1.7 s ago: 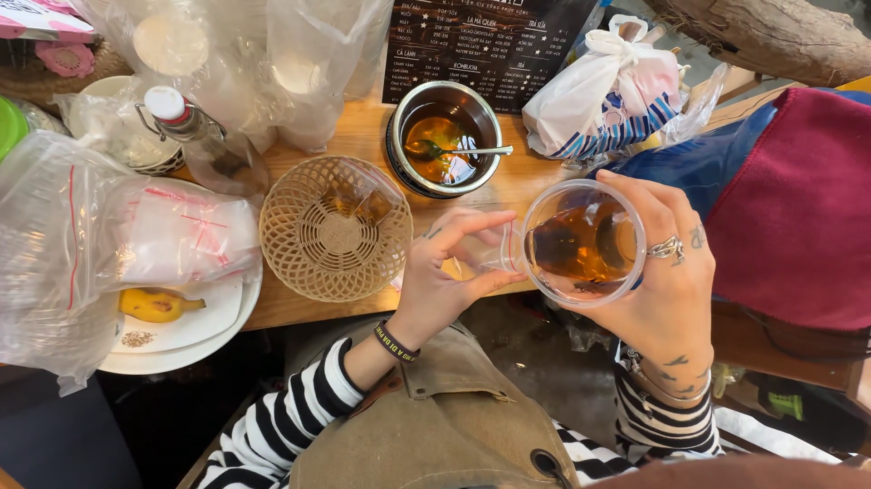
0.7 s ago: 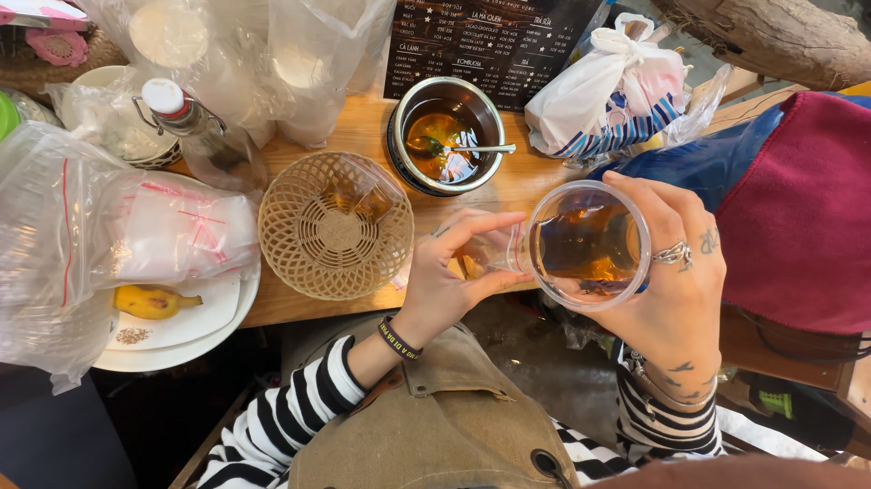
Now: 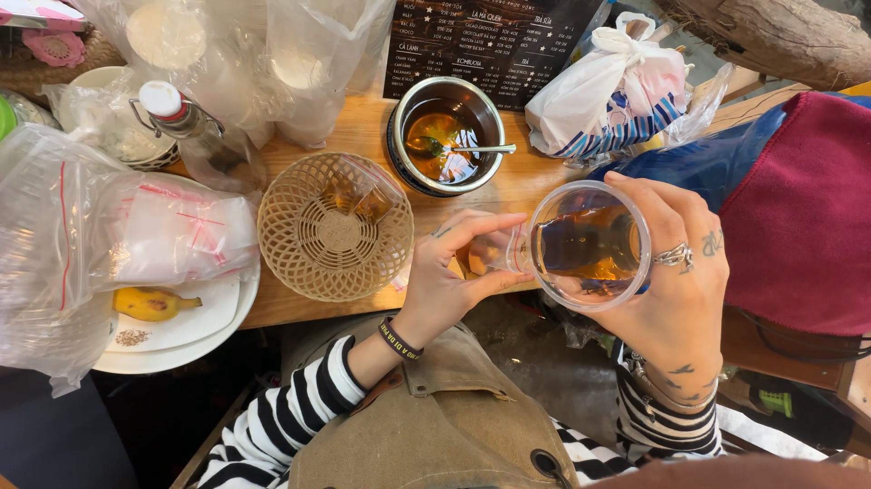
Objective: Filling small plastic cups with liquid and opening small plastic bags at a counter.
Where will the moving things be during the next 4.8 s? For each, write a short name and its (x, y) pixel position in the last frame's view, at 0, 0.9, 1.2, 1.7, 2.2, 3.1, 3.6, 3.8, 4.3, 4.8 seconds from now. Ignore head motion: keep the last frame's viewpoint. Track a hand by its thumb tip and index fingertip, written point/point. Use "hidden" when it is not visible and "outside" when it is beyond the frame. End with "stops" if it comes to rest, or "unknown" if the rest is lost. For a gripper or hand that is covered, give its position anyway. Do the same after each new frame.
clear plastic cup of amber liquid: (588, 246) (520, 227) stops
small clear zip bag: (493, 253) (481, 234) (498, 236) (510, 251) (515, 245) (503, 283) (408, 272) (368, 240) (354, 242) (340, 245)
left hand: (531, 279)/(522, 221) (497, 255)/(475, 202) (511, 257)/(486, 205) (470, 222)/(471, 226) (476, 222)/(474, 219) (475, 274)/(481, 283) (395, 271)/(400, 266) (357, 241)/(367, 239) (351, 227)/(350, 227) (337, 216)/(331, 214)
right hand: (551, 262)/(616, 183) (488, 260)/(537, 203) (543, 291)/(552, 240) (511, 260)/(517, 233) (506, 242)/(529, 226) (482, 269)/(500, 254) (401, 267)/(407, 270) (370, 241)/(369, 244) (363, 227)/(365, 222) (348, 237)/(358, 216)

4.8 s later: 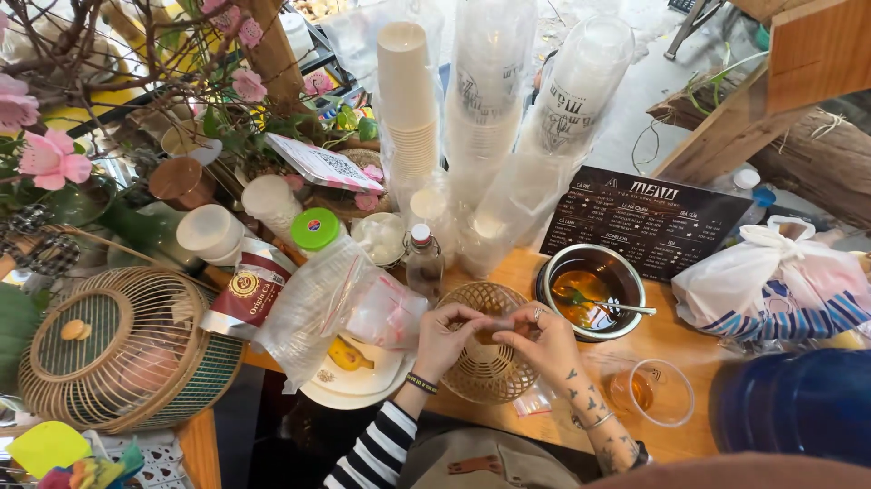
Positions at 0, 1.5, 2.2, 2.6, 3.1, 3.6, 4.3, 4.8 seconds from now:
small clear zip bag: (490, 336) (502, 302) (495, 300) stops
small clear zip bag: hidden (587, 360) (580, 365) (595, 351) (602, 351) (584, 348) (558, 361) (569, 386)
left hand: (490, 320)/(486, 317) (511, 302)/(517, 290) (568, 359)/(569, 362) (574, 367)/(580, 359) (578, 376)/(579, 360) (568, 359)/(559, 369) (579, 402)/(588, 335) (592, 423)/(596, 372)
right hand: (492, 339)/(504, 325) (603, 378)/(607, 376) (581, 370)/(579, 369) (580, 375)/(582, 376) (572, 371)/(576, 372) (594, 369)/(605, 374) (577, 375)/(572, 370) (571, 378)/(559, 362)

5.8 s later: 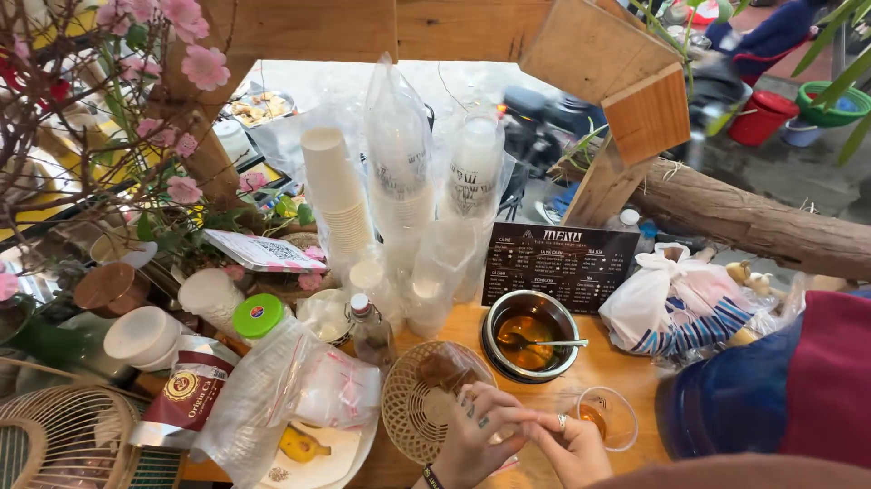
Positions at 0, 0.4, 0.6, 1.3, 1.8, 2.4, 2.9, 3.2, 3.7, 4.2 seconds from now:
clear plastic cup of amber liquid: (602, 417) (602, 417) (602, 417) (597, 411) (620, 411) (603, 409) (594, 410) (591, 407) stops
small clear zip bag: (514, 428) (508, 437) (506, 433) (519, 418) (533, 419) (544, 421) stops
left hand: (530, 420)/(532, 413) (518, 436)/(527, 418) (524, 431)/(528, 408) (547, 451)/(535, 396) (565, 446)/(550, 397) (578, 454)/(560, 399) (575, 450)/(563, 400) stops
right hand: (525, 428)/(514, 420) (514, 441)/(511, 417) (521, 431)/(514, 415) (564, 433)/(619, 391) (588, 441)/(637, 374) (594, 431)/(618, 372) (580, 428)/(614, 370) stops

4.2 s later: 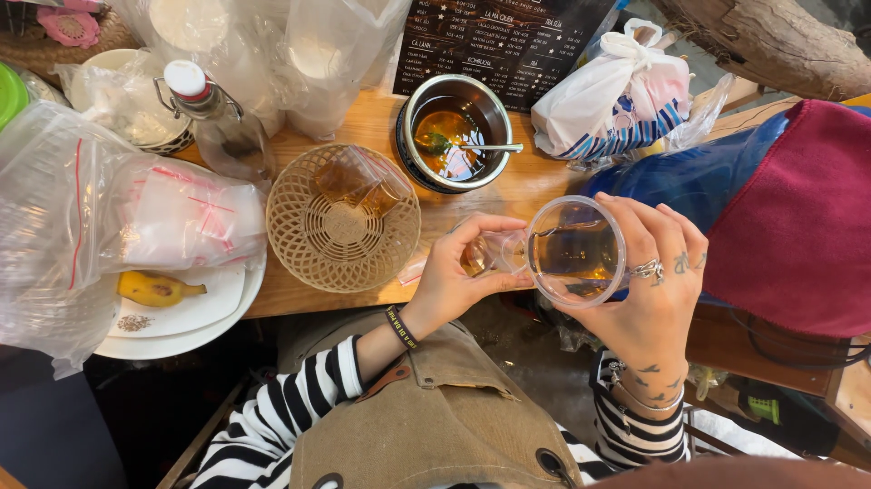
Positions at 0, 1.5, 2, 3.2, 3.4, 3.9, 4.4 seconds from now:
clear plastic cup of amber liquid: (576, 251) (523, 223) (530, 237) stops
small clear zip bag: (494, 254) (481, 246) (487, 239) (558, 223) (561, 224) (565, 232) (552, 246)
left hand: (531, 281)/(522, 228) (503, 270)/(486, 219) (512, 260)/(489, 211) (500, 194)/(506, 194) (496, 189)/(497, 189) (526, 208)/(520, 197) (504, 207)/(502, 206)
right hand: (540, 267)/(604, 204) (490, 241)/(540, 201) (477, 272)/(490, 241) (515, 226)/(557, 170) (521, 216)/(561, 156) (510, 205)/(525, 191) (503, 204)/(513, 210)

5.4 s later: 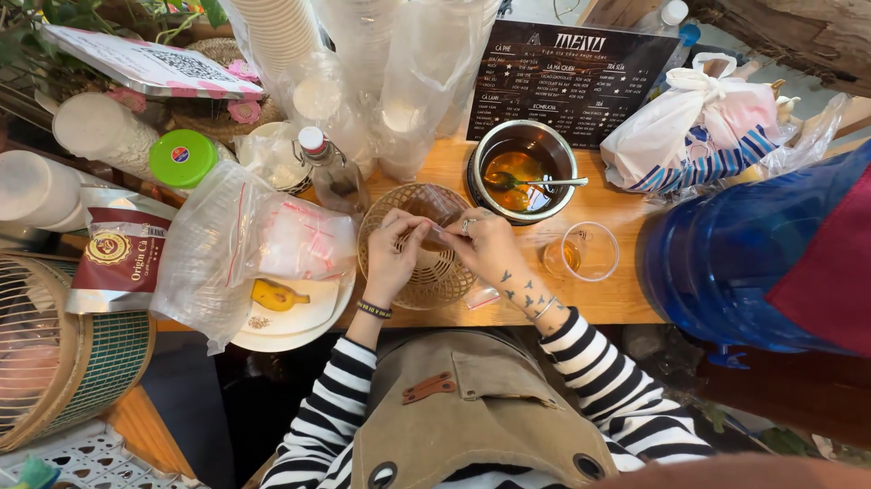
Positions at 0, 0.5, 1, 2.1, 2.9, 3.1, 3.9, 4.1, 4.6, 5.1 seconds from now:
small clear zip bag: (434, 236) (443, 248) (448, 247) (448, 221) (438, 220) (438, 220) (438, 220) (438, 220) (440, 220) (439, 239)
small empty clear zip bag: (480, 296) (480, 296) (480, 296) (480, 296) (480, 298) (508, 281) (505, 253) (499, 255) (515, 299) (490, 316)
left hand: (424, 222)/(432, 223) (436, 239)/(442, 238) (446, 243)/(445, 240) (432, 237)/(432, 234) (478, 254)/(477, 250) (483, 263)/(482, 256) (505, 277)/(500, 256) (510, 285)/(507, 276) (444, 247)/(448, 247) (438, 225)/(416, 197)
right hand: (441, 237)/(442, 236) (451, 245)/(456, 246) (454, 247)/(453, 243) (467, 226)/(470, 216) (479, 295)/(508, 279) (499, 296)/(506, 298) (512, 263)/(517, 258) (504, 267)/(510, 265) (515, 294)/(518, 303) (458, 273)/(458, 257)

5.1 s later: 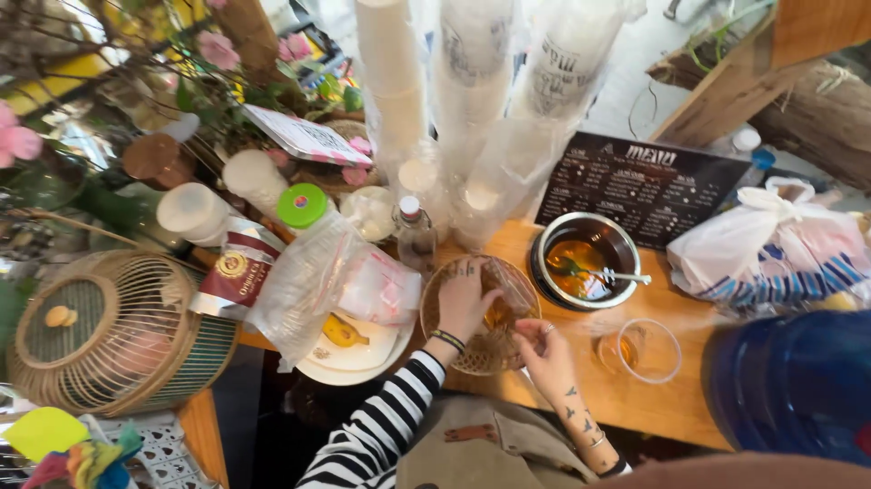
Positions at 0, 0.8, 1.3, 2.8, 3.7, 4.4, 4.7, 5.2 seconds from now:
left hand: (501, 290)/(485, 261) (496, 284)/(474, 267) (499, 290)/(488, 276) (496, 284)/(495, 284) (491, 275)/(487, 275) (497, 277)/(489, 277) (501, 281)/(502, 278) (496, 307)/(493, 297)
right hand: (514, 338)/(516, 323) (497, 312)/(526, 298) (499, 305)/(516, 299) (508, 295)/(510, 289) (524, 289)/(523, 278) (521, 294)/(528, 286) (509, 292)/(509, 291) (498, 299)/(500, 296)

